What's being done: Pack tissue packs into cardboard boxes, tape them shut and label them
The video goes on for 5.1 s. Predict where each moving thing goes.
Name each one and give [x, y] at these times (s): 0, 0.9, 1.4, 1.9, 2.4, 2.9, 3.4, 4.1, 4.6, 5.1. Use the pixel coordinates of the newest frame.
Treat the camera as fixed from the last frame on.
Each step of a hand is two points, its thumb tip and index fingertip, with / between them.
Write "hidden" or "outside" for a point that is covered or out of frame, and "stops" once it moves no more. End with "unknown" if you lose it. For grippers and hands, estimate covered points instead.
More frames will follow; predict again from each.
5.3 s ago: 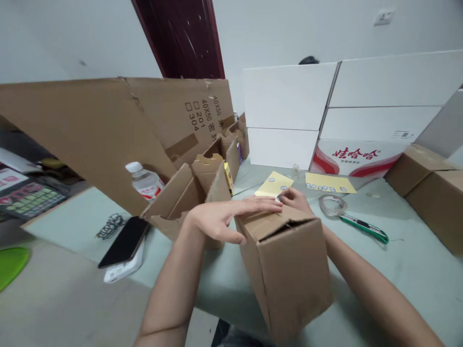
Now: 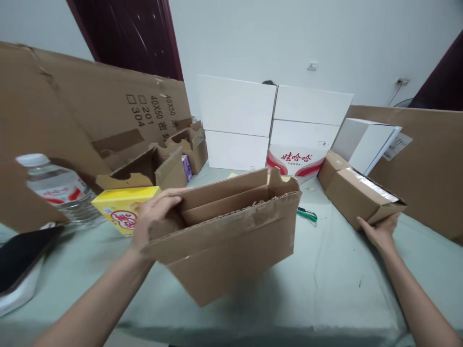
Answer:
small taped cardboard box: [362, 198] [315, 173] stops
brown cardboard box with old tape: [228, 236] [267, 230] [266, 230] [229, 179] [229, 179] [238, 209] [244, 227] [244, 229] [247, 224] [250, 224]
yellow snack box: [124, 209] [133, 203] [135, 219] [215, 147] [271, 192] [239, 228] [239, 228] hidden hidden hidden
left hand: [179, 195]/[188, 195] [162, 225]/[146, 203] [140, 220]/[138, 208] [187, 150]/[166, 125] [171, 212]/[187, 191] unknown
right hand: [356, 215]/[390, 207] [304, 209]/[305, 207] [308, 207]/[307, 204] [292, 180]/[309, 133] [288, 205]/[284, 180] [302, 202]/[298, 186] [284, 225]/[273, 224] [287, 222]/[276, 209] [285, 201]/[283, 201] [276, 190]/[271, 175]

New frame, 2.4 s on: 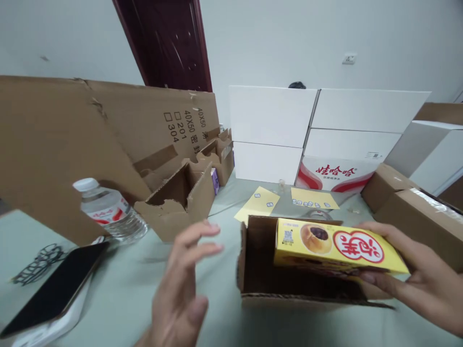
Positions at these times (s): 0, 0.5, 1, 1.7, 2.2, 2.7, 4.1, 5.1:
brown cardboard box with old tape: [307, 275] [299, 285] [295, 291] [293, 293] [297, 288] [299, 287] [301, 303] [301, 303]
yellow snack box: [336, 249] [287, 288] [287, 288] hidden hidden hidden hidden hidden
roll of clear tape: [316, 216] [316, 216] [316, 216] [316, 216] [321, 219] [332, 235] [321, 288] [318, 292]
right hand: [361, 267]/[351, 225] [372, 254]/[359, 224] [347, 287]/[327, 278] [352, 284]/[329, 253] [327, 229]/[324, 227] [335, 236]/[325, 211] [332, 278]/[321, 261] [323, 266]/[312, 266]

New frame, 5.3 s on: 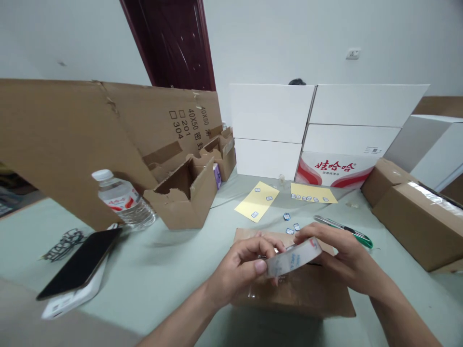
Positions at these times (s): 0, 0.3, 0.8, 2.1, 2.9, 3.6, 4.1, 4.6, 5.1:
roll of clear tape: [293, 258] [291, 261] [295, 259] [283, 267] [282, 267] [283, 264] [285, 255] [286, 254] [295, 259]
left hand: [269, 266]/[270, 274] [277, 269]/[272, 278] [278, 271]/[285, 276] [278, 264]/[277, 278] [272, 264]/[278, 278] [266, 263]/[277, 275] [264, 249]/[281, 233] [267, 235]/[277, 242] [267, 235]/[266, 238]
right hand: [310, 246]/[296, 241] [311, 249]/[291, 231] [313, 249]/[296, 237] [300, 275]/[280, 250] [299, 277]/[282, 252] [299, 275]/[281, 250] [303, 253]/[288, 239] [302, 248]/[287, 232] [306, 236]/[291, 211]

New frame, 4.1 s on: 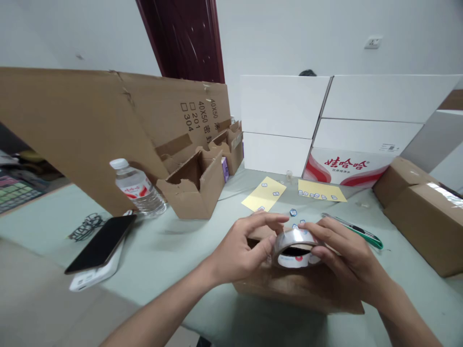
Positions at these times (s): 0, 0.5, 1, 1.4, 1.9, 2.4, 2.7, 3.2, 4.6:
roll of clear tape: [296, 249] [298, 247] [306, 253] [308, 254] [312, 235] [310, 244] [319, 251] [315, 257] [313, 257]
left hand: [274, 241]/[291, 227] [278, 227]/[287, 235] [277, 228]/[276, 230] [276, 223]/[273, 232] [273, 234]/[271, 239] [275, 238]/[272, 244] [274, 241]/[273, 247] [276, 240]/[274, 246] [281, 300]/[288, 252]
right hand: [314, 248]/[298, 233] [313, 242]/[298, 226] [317, 232]/[302, 205] [330, 250]/[308, 232] [323, 243]/[336, 262] [326, 257]/[336, 267] [330, 254]/[350, 271] [320, 252]/[345, 273] [319, 247]/[304, 235]

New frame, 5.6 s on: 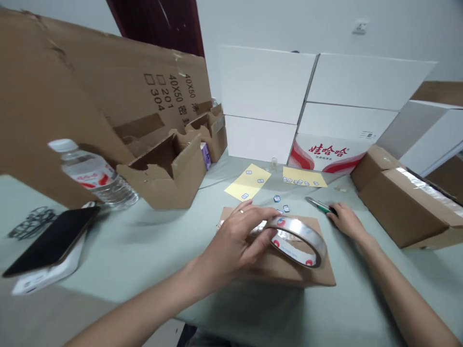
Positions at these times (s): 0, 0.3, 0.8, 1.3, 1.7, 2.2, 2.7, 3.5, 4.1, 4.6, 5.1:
brown cardboard box with old tape: [275, 251] [275, 251] [275, 251] [275, 251] [275, 251] [275, 251] [275, 251] [265, 249] [268, 245] [264, 239] [259, 240]
roll of clear tape: [296, 242] [298, 246] [294, 244] [246, 192] [244, 200] [249, 200] [249, 200] hidden hidden hidden hidden
green utility knife: [323, 207] [311, 205] [287, 209] [303, 216] [311, 213] [325, 216] stops
small blue-bordered label: [286, 208] [286, 208] [286, 208] [286, 208] [286, 208] [286, 208] [289, 201] [331, 262] [341, 204] [341, 197] [335, 198]
small blue-bordered label: hidden hidden hidden hidden hidden hidden hidden [288, 247] [306, 250] [318, 243] [318, 243]
left hand: [271, 229]/[281, 219] [286, 233]/[286, 224] [279, 232]/[283, 225] [231, 181]/[235, 188] [242, 190]/[241, 193] [208, 221]/[215, 220] [231, 271]/[235, 225] [221, 266]/[248, 193] [230, 262]/[267, 194] [245, 271]/[276, 201] [251, 276]/[277, 204]
right hand: [324, 209]/[325, 207] [321, 208]/[313, 199] [300, 216]/[287, 213] [323, 214]/[312, 205] [319, 216]/[317, 214] [283, 205]/[282, 201] [287, 201]/[290, 202] [326, 249]/[327, 265] [321, 263]/[342, 209] [324, 245]/[340, 197] [322, 244]/[337, 201]

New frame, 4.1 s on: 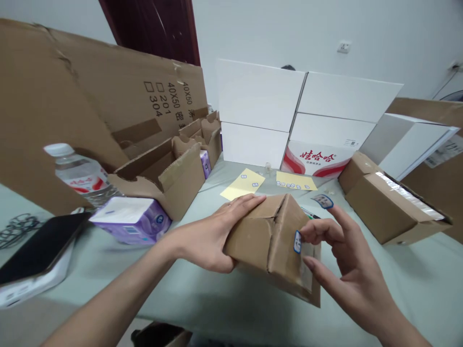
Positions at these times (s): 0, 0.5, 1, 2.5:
brown cardboard box with old tape: [264, 243] [260, 237] [256, 239] [246, 242]
small blue-bordered label: [323, 200] [324, 196] [321, 198] [300, 186]
small blue-bordered label: [297, 242] [308, 237] [308, 237] hidden
left hand: [230, 259]/[263, 196] [244, 267]/[271, 202] [249, 271]/[272, 205] [210, 262]/[252, 198]
right hand: [310, 253]/[326, 206] [313, 239]/[326, 197] [311, 239]/[323, 201] [289, 209]/[295, 188]

